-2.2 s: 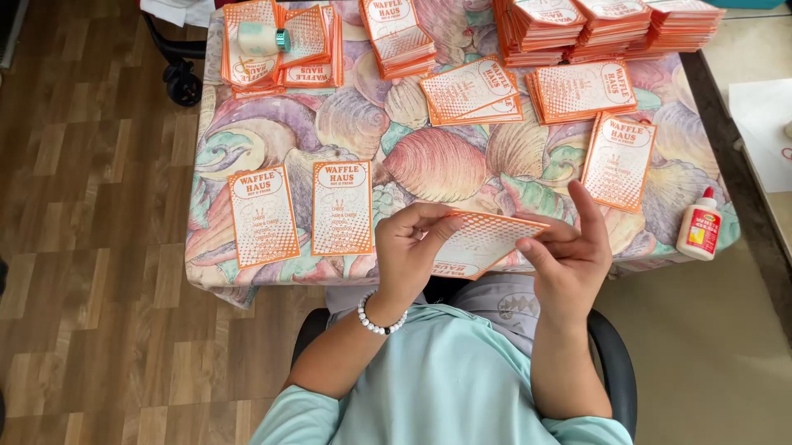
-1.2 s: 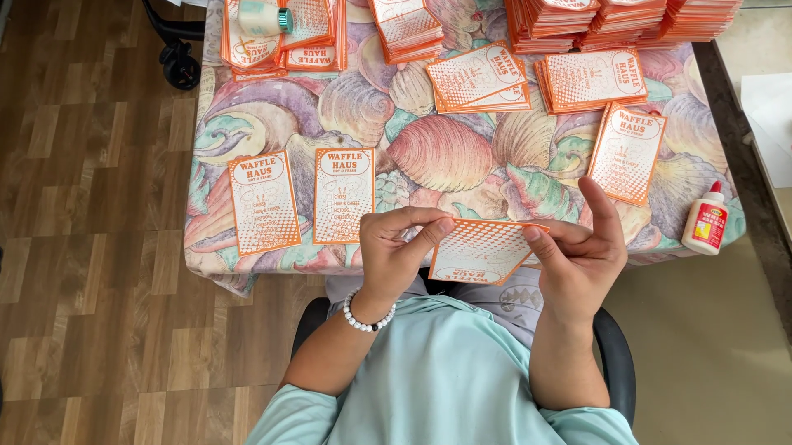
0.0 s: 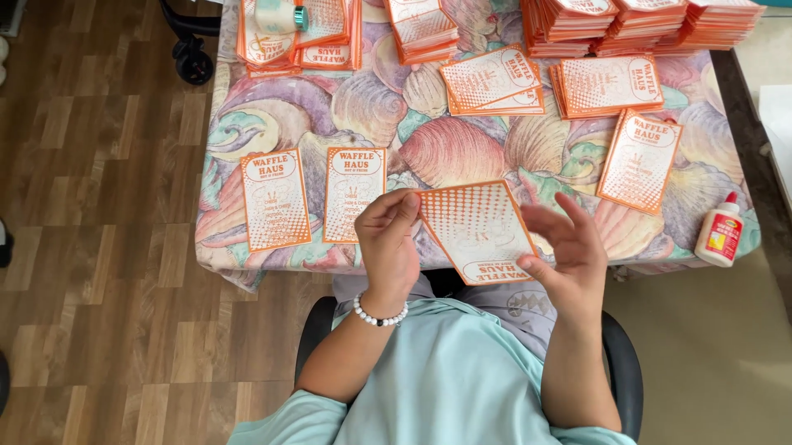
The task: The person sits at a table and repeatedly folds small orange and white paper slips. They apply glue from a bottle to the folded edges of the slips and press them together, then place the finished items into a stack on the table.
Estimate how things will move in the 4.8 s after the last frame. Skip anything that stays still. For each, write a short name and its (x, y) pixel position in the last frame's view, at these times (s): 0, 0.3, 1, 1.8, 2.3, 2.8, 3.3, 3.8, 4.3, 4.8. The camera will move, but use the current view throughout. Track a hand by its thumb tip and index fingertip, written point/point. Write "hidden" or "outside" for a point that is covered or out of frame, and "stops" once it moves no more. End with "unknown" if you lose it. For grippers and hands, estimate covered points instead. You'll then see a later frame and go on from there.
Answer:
orange and white paper slip: (480, 231) (480, 227) (528, 238) (483, 225) (477, 226) (485, 237) (481, 250) (478, 226) (439, 203) (461, 195)
left hand: (414, 196)/(415, 192) (408, 200)/(413, 174) (460, 212)/(459, 208) (466, 219)/(468, 222) (472, 219)/(471, 220) (476, 228)/(475, 229) (478, 225)/(479, 222) (474, 221)/(477, 218) (416, 186)/(417, 183) (426, 196)/(428, 193)
right hand: (510, 262)/(561, 191) (542, 238)/(596, 191) (589, 226)/(646, 191) (477, 236)/(481, 215) (480, 228)/(482, 210) (483, 234)/(520, 188) (484, 229)/(502, 201) (496, 230)/(478, 214) (545, 254)/(524, 230) (562, 267)/(531, 250)

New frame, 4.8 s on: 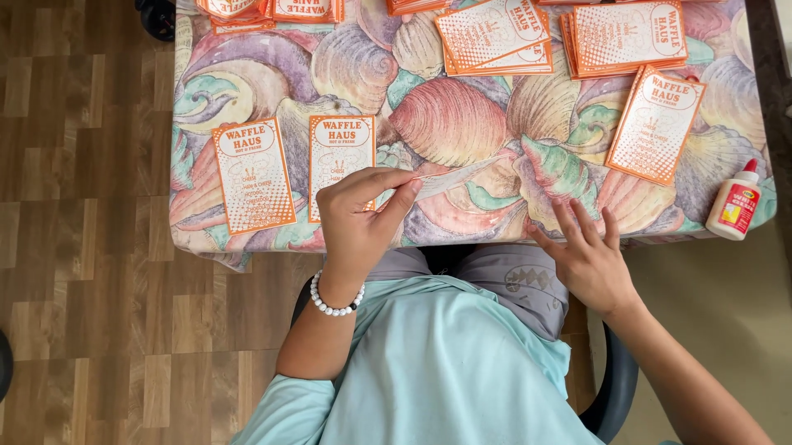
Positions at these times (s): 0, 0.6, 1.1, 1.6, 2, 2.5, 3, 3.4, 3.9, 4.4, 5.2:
orange and white paper slip: (455, 177) (504, 229) (492, 249) (509, 249) (513, 249) (518, 245) (521, 233) (480, 243) (498, 245) (500, 253) (471, 235)
left hand: (416, 178)/(418, 176) (449, 215)/(451, 214) (419, 210)/(415, 205) (423, 208)/(421, 191) (421, 208)/(422, 204) (429, 214)/(431, 191) (455, 215)/(453, 212) (465, 219)/(462, 214) (442, 213)/(441, 210) (439, 219)/(435, 215) (425, 200)/(421, 202)
right hand: (562, 244)/(531, 227) (526, 252)/(587, 202) (554, 229)/(610, 193) (601, 216)/(660, 178) (612, 212)/(670, 173) (613, 201)/(670, 162) (620, 182)/(676, 154) (490, 212)/(511, 215) (564, 240)/(631, 167) (570, 216)/(639, 154) (689, 183)/(777, 155)

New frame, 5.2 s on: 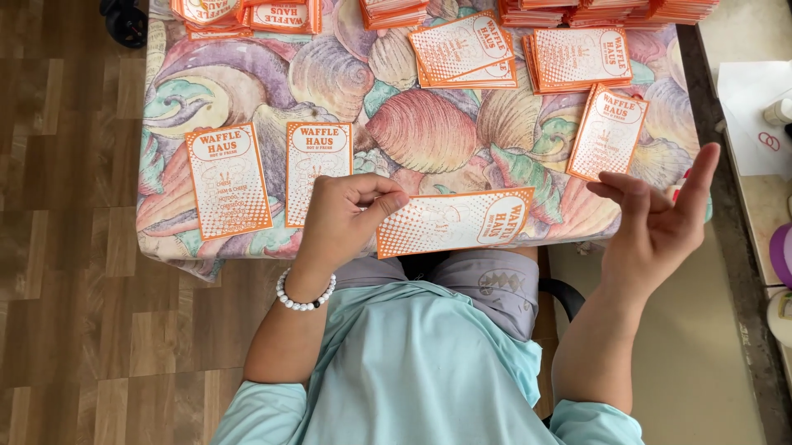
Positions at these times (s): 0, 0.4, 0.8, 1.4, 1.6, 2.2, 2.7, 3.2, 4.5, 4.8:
orange and white paper slip: (453, 221) (453, 227) (476, 122) (657, 105) (606, 123) (606, 131) stops
orange and white paper slip: (318, 172) (318, 172) (318, 172) (318, 172) (318, 172) (323, 167) (346, 160) (469, 141) (480, 141) (480, 156)
left hand: (406, 196)/(403, 198) (430, 205)/(433, 205) (398, 145)/(396, 145) (374, 162)/(359, 152) (363, 179)/(325, 154) (345, 183)/(308, 149) (347, 195)/(318, 152) (461, 171)/(410, 125) (421, 174)/(409, 126) (425, 186)/(428, 184)
right hand: (642, 178)/(713, 152) (467, 206)/(476, 207) (561, 223)/(571, 182) (648, 156)/(649, 140) (569, 149)/(596, 143) (542, 176)/(569, 164) (400, 218)/(416, 181) (480, 189)/(507, 155) (540, 163)/(543, 155) (544, 179)/(546, 170)

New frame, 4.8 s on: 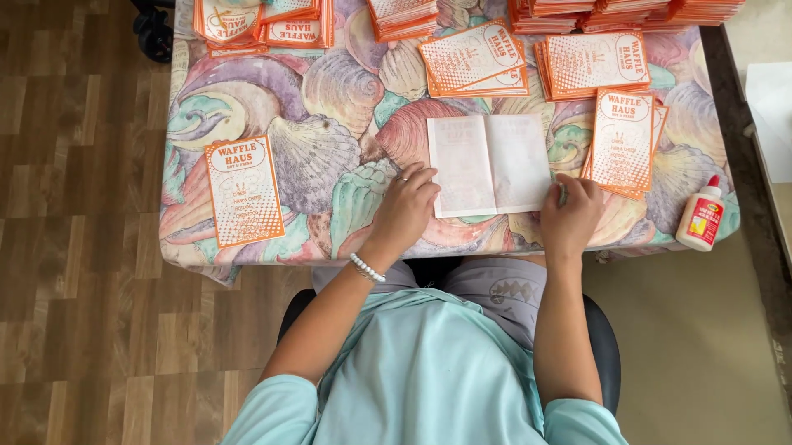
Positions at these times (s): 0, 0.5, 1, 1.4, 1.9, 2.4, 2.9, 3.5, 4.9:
white glue bottle with red cap: (702, 218) (700, 211) (740, 195) (507, 194) (480, 197) (476, 201) (485, 199) (516, 198) (627, 197)
left hand: (434, 195)/(438, 192) (428, 238)/(438, 210) (432, 249)/(442, 216) (436, 250)/(439, 218) (432, 249)/(439, 219) stops
right hand: (557, 187)/(559, 178) (674, 235)/(712, 211) (764, 214)/(756, 224) (512, 191)/(528, 184) (487, 198)/(503, 186) (481, 202)/(499, 191) (490, 200)/(507, 190) (525, 192)/(538, 190) (639, 187)/(646, 195)

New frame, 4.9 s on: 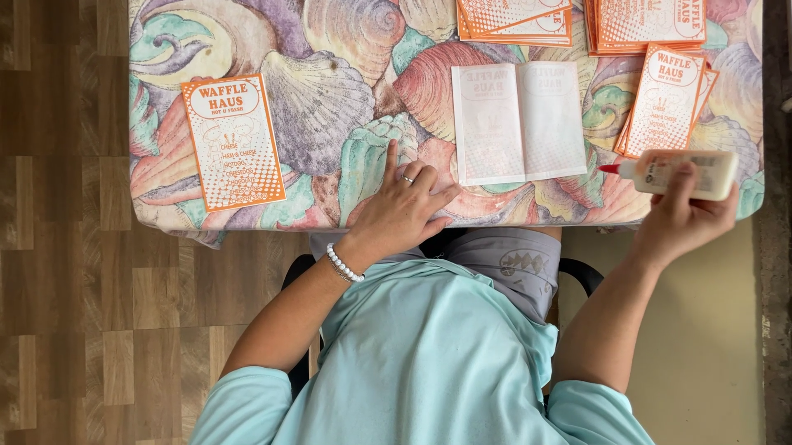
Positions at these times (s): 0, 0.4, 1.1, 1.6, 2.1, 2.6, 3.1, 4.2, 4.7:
orange and white paper slip: (519, 122) (519, 122) (519, 122) (519, 122) (519, 122) (519, 122) (522, 125) (526, 198) (443, 225)
white glue bottle with red cap: (681, 174) (555, 168) (512, 138) (511, 100) (500, 45) (509, 19) (712, 186) (744, 207) (744, 207)
left hand: (447, 221)/(457, 189) (449, 220)/(457, 188) (448, 216)/(452, 188) (448, 215)/(452, 187) (443, 217)/(447, 188) (446, 222)/(449, 192) (505, 84)/(544, 51) (451, 182)/(482, 178) (372, 201)/(329, 99)
right hand: (689, 163)/(695, 172) (556, 161)/(572, 158) (517, 133)/(532, 127) (521, 92)/(532, 90) (507, 34)/(519, 49) (517, 9)/(526, 25) (714, 194)/(730, 193) (742, 216)/(733, 147) (520, 206)/(575, 114)

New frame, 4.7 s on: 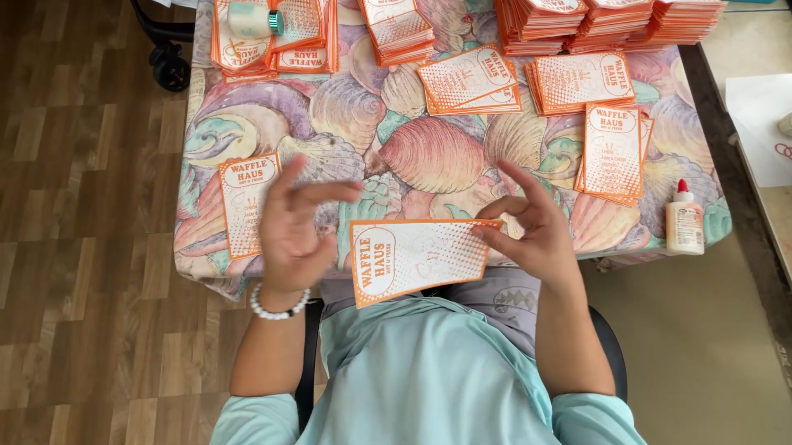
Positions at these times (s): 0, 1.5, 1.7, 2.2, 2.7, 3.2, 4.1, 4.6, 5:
orange and white paper slip: (421, 258) (471, 252) (466, 263) (477, 248) (478, 241) (491, 246) (455, 232) (471, 208) (497, 223)
left hand: (342, 227)/(301, 155) (443, 230)/(440, 229) (433, 227)/(431, 228) (462, 239)/(446, 185) (470, 244)/(462, 195) (388, 209)/(390, 168) (414, 205)/(392, 161) (396, 189)/(397, 164) (435, 203)/(428, 177)
right hand: (477, 235)/(505, 159) (520, 230)/(597, 176) (513, 230)/(596, 175) (509, 230)/(590, 174) (482, 243)/(558, 174) (503, 232)/(581, 170) (598, 212)/(654, 174) (524, 220)/(553, 188) (558, 212)/(606, 176)

